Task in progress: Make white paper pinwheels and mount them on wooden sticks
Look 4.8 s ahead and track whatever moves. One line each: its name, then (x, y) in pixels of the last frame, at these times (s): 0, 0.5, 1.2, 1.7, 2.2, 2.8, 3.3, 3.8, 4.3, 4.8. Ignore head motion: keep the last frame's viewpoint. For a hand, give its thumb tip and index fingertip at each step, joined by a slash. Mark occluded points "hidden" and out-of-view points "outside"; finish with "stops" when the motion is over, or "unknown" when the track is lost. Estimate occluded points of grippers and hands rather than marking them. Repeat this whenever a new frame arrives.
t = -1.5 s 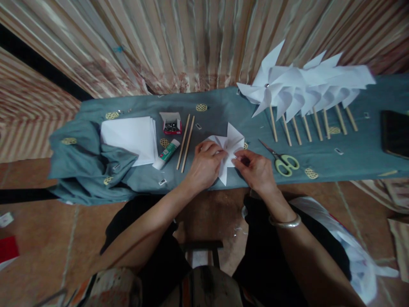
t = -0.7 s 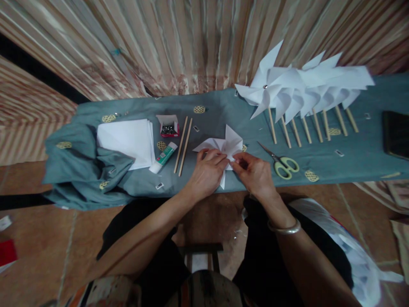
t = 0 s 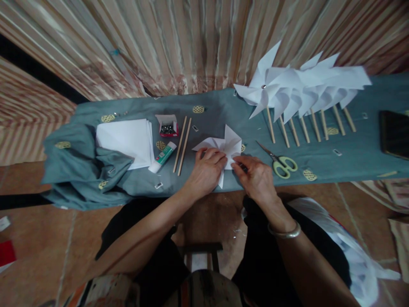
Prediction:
left hand: (222, 165)/(229, 161) (223, 166)/(227, 162) (224, 166)/(228, 162) (224, 167)/(227, 162) (223, 167)/(228, 163) (217, 165)/(221, 162) (200, 167)/(207, 162) (206, 163)/(202, 150) (203, 151)/(212, 153) (205, 152)/(214, 153)
right hand: (234, 163)/(231, 160) (234, 163)/(231, 161) (236, 165)/(225, 155) (234, 164)/(224, 158) (233, 163)/(222, 155) (226, 165)/(220, 156) (224, 172)/(221, 156) (231, 166)/(222, 154) (227, 163)/(219, 156) (226, 165)/(219, 157)

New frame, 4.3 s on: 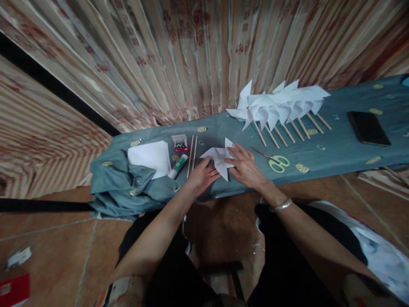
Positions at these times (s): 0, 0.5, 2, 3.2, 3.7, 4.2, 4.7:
left hand: (210, 157)/(217, 158) (212, 158)/(218, 157) (217, 160)/(207, 150) (222, 167)/(213, 153) (221, 168)/(213, 154) (220, 168)/(214, 156) (219, 165)/(212, 157)
right hand: (231, 166)/(223, 162) (230, 167)/(223, 162) (216, 185)/(219, 160) (221, 184)/(218, 164) (224, 182)/(218, 166) (222, 184)/(217, 166) (231, 175)/(226, 159)

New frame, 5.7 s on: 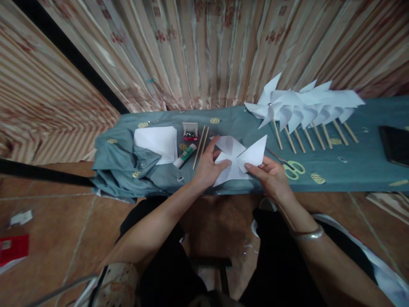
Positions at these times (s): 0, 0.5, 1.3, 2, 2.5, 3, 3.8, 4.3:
white paper pinwheel without a stick: (235, 159) (239, 158) (230, 154) (229, 154) (232, 155) (231, 156) (231, 154) (215, 147)
left hand: (233, 163)/(221, 137) (229, 153)/(225, 145) (230, 154)/(229, 156) (231, 157)/(228, 158) (233, 158)/(230, 159) (233, 159)/(229, 160) (234, 158)/(229, 159) (217, 150)/(213, 149)
right hand: (244, 164)/(244, 157) (250, 159)/(252, 154) (256, 163)/(261, 146) (240, 171)/(236, 172) (238, 170)/(239, 172) (237, 170)/(237, 172) (236, 170)/(236, 173) (242, 165)/(242, 158)

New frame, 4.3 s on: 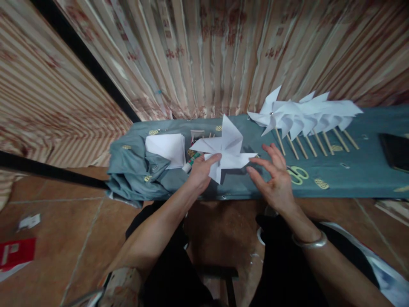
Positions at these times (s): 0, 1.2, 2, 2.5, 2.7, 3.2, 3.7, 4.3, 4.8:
white paper pinwheel without a stick: (224, 153) (179, 140) (163, 133) (158, 131) stops
left hand: (225, 155)/(221, 154) (179, 140)/(174, 141) (163, 133)/(158, 130) (158, 132)/(154, 131) (158, 132)/(155, 131) (159, 132)/(156, 133) stops
right hand: (249, 169)/(248, 163) (227, 174)/(226, 166) (228, 171)/(226, 164) (202, 143)/(200, 144) (200, 143)/(199, 143) (196, 142)/(197, 139) (197, 141)/(198, 136) (195, 143)/(196, 135) unknown

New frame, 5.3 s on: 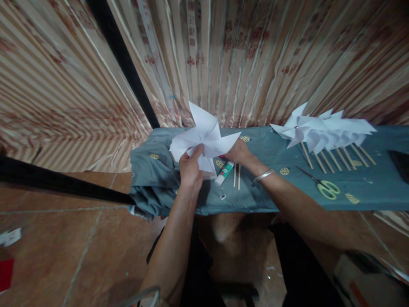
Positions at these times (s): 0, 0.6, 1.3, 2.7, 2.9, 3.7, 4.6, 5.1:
white paper pinwheel without a stick: (204, 142) (205, 141) (204, 141) (211, 140) (211, 140) (233, 143) (249, 151) (250, 152)
small metal thumbtack: hidden hidden hidden hidden hidden hidden (263, 171) (277, 171)
left hand: (207, 143)/(199, 143) (208, 143)/(201, 144) (207, 143)/(199, 143) (214, 142)/(207, 142) (213, 143)/(206, 143) (234, 146)/(226, 147) (251, 153)/(243, 155) (250, 155)/(244, 156)

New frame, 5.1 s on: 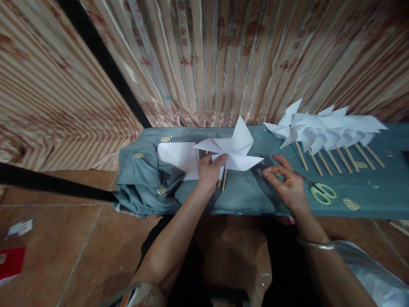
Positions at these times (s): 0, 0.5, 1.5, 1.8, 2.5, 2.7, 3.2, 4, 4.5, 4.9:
white paper pinwheel without a stick: (230, 153) (249, 159) (252, 161) (252, 162) (250, 165) (249, 166) (250, 168) (250, 170) stops
small metal thumbtack: (263, 173) (249, 166) (254, 166) (253, 166) (250, 168) (248, 169) (248, 171) stops
left hand: (230, 155)/(226, 157) (250, 163)/(246, 165) (253, 166)/(251, 168) (252, 166)/(251, 168) (251, 169)/(245, 176) (250, 168)/(244, 174) (249, 171)/(247, 172) (248, 173)/(242, 182) stops
right hand: (263, 173)/(263, 174) (255, 171)/(249, 171) (257, 169)/(255, 169) (257, 169)/(256, 169) (252, 170)/(253, 170) (251, 169)/(262, 154) (251, 172)/(272, 148) (250, 174)/(261, 152) stops

